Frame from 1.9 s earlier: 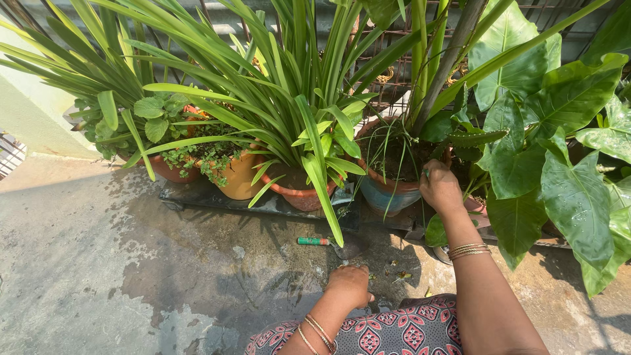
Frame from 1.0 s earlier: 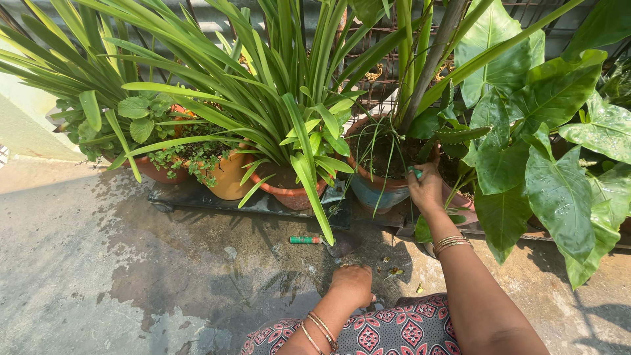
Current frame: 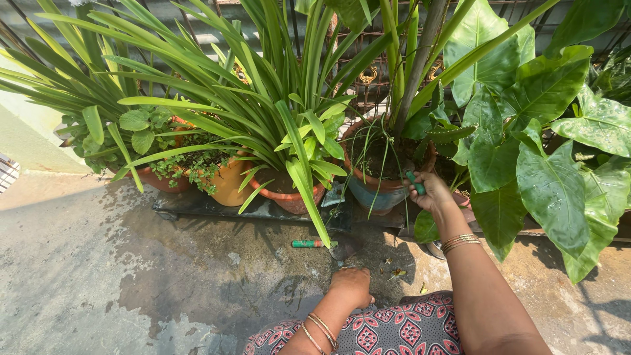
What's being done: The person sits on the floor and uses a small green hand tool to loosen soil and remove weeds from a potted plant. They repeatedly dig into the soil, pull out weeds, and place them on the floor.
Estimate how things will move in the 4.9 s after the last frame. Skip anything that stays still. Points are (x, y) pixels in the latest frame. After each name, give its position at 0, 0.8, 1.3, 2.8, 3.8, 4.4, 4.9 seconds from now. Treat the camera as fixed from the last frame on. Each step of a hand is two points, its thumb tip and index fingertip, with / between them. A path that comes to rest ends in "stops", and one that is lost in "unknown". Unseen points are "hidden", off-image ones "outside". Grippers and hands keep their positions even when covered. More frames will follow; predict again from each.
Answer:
small trowel with green handle: (410, 177) (409, 174) (413, 175) (407, 175) (385, 174) (415, 175) (419, 178)
left hand: (372, 303)/(361, 276) (373, 303)/(361, 278) (373, 303)/(361, 278) (369, 303)/(358, 276) (358, 301)/(346, 278) (368, 302)/(356, 279) (367, 303)/(356, 279)
right hand: (417, 178)/(414, 173) (412, 178)/(410, 178) (417, 180)/(414, 179) (411, 178)/(411, 180) (383, 183)/(384, 163) (425, 186)/(419, 172) (433, 188)/(431, 180)

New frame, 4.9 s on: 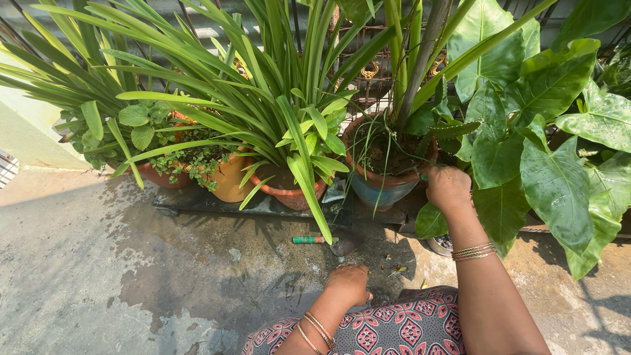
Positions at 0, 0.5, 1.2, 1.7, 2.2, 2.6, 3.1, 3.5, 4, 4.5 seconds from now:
small trowel with green handle: (422, 175) (413, 171) hidden hidden hidden hidden (418, 181) (396, 175) (395, 165) (396, 175)
right hand: (436, 184)/(434, 177) (427, 179)/(429, 166) (414, 203)/(415, 197) (416, 209)/(415, 194) (416, 215)/(414, 192) (424, 203)/(420, 186) (426, 194)/(420, 177) (400, 183)/(398, 172) (398, 169)/(400, 159) (400, 182)/(397, 169)

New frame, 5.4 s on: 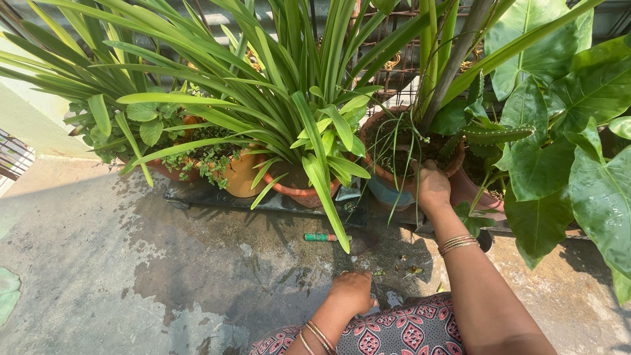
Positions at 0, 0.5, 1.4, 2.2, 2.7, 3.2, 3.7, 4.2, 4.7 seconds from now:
small trowel with green handle: (416, 168) (416, 168) (452, 177) (434, 180) (427, 181) (426, 182) stops
right hand: (419, 179)/(412, 164) (420, 175)/(417, 163) (454, 186)/(457, 171) (434, 184)/(434, 176) (431, 187)/(429, 181) (438, 188)/(433, 184) (418, 201)/(417, 187) (411, 203)/(419, 185) (432, 195)/(439, 182)

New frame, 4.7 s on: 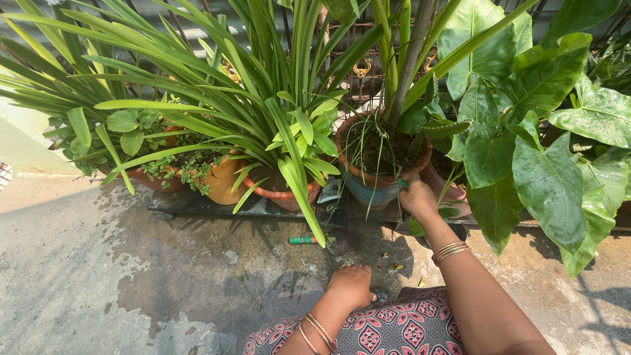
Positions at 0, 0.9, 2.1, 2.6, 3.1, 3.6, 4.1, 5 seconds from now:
small trowel with green handle: (401, 181) (412, 173) (403, 178) (412, 170) (410, 181) (404, 180) (408, 179) (403, 177)
right hand: (403, 191)/(409, 179) (412, 175)/(417, 173) (403, 184)/(408, 176) (414, 178)/(420, 168) (414, 189)/(411, 178) (406, 187)/(404, 177) (414, 186)/(412, 177) (406, 180)/(405, 173)

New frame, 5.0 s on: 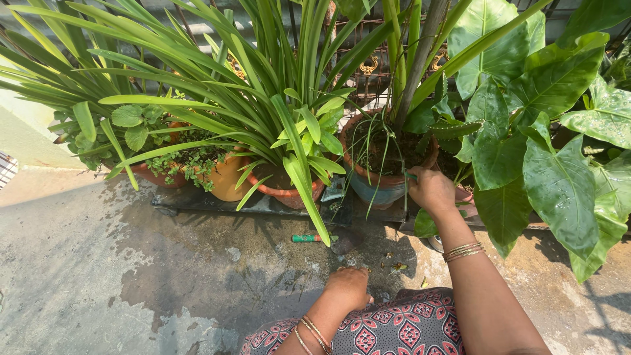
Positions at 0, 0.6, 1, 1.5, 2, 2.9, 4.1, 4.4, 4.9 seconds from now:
small trowel with green handle: (408, 176) (405, 174) (404, 177) (404, 171) (400, 173) (403, 167) (406, 151) (406, 154) (405, 158)
right hand: (411, 180)/(411, 172) (407, 180)/(405, 172) (406, 181)/(405, 173) (405, 177)/(405, 170) (400, 177)/(400, 170) (408, 173)/(410, 168) (401, 152)/(406, 147) (416, 150)/(422, 146) (417, 154)/(423, 150)

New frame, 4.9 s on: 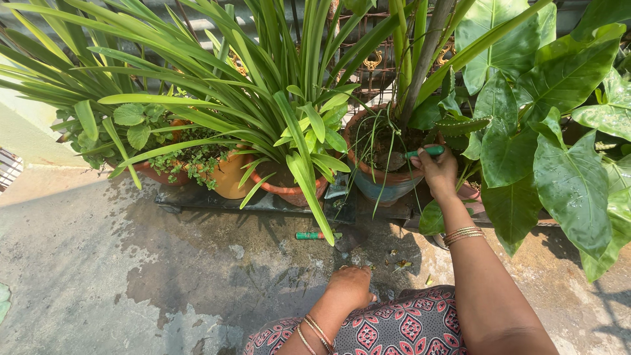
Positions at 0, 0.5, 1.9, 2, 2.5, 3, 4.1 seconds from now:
small trowel with green handle: (410, 155) (406, 159) (398, 157) (397, 157) (400, 160) (402, 159) (393, 156)
right hand: (423, 150)/(429, 147) (425, 155)/(428, 154) (412, 156)/(416, 152) (411, 156)/(416, 151) (416, 158)/(417, 157) (419, 153)/(422, 152) (404, 155)/(410, 152)

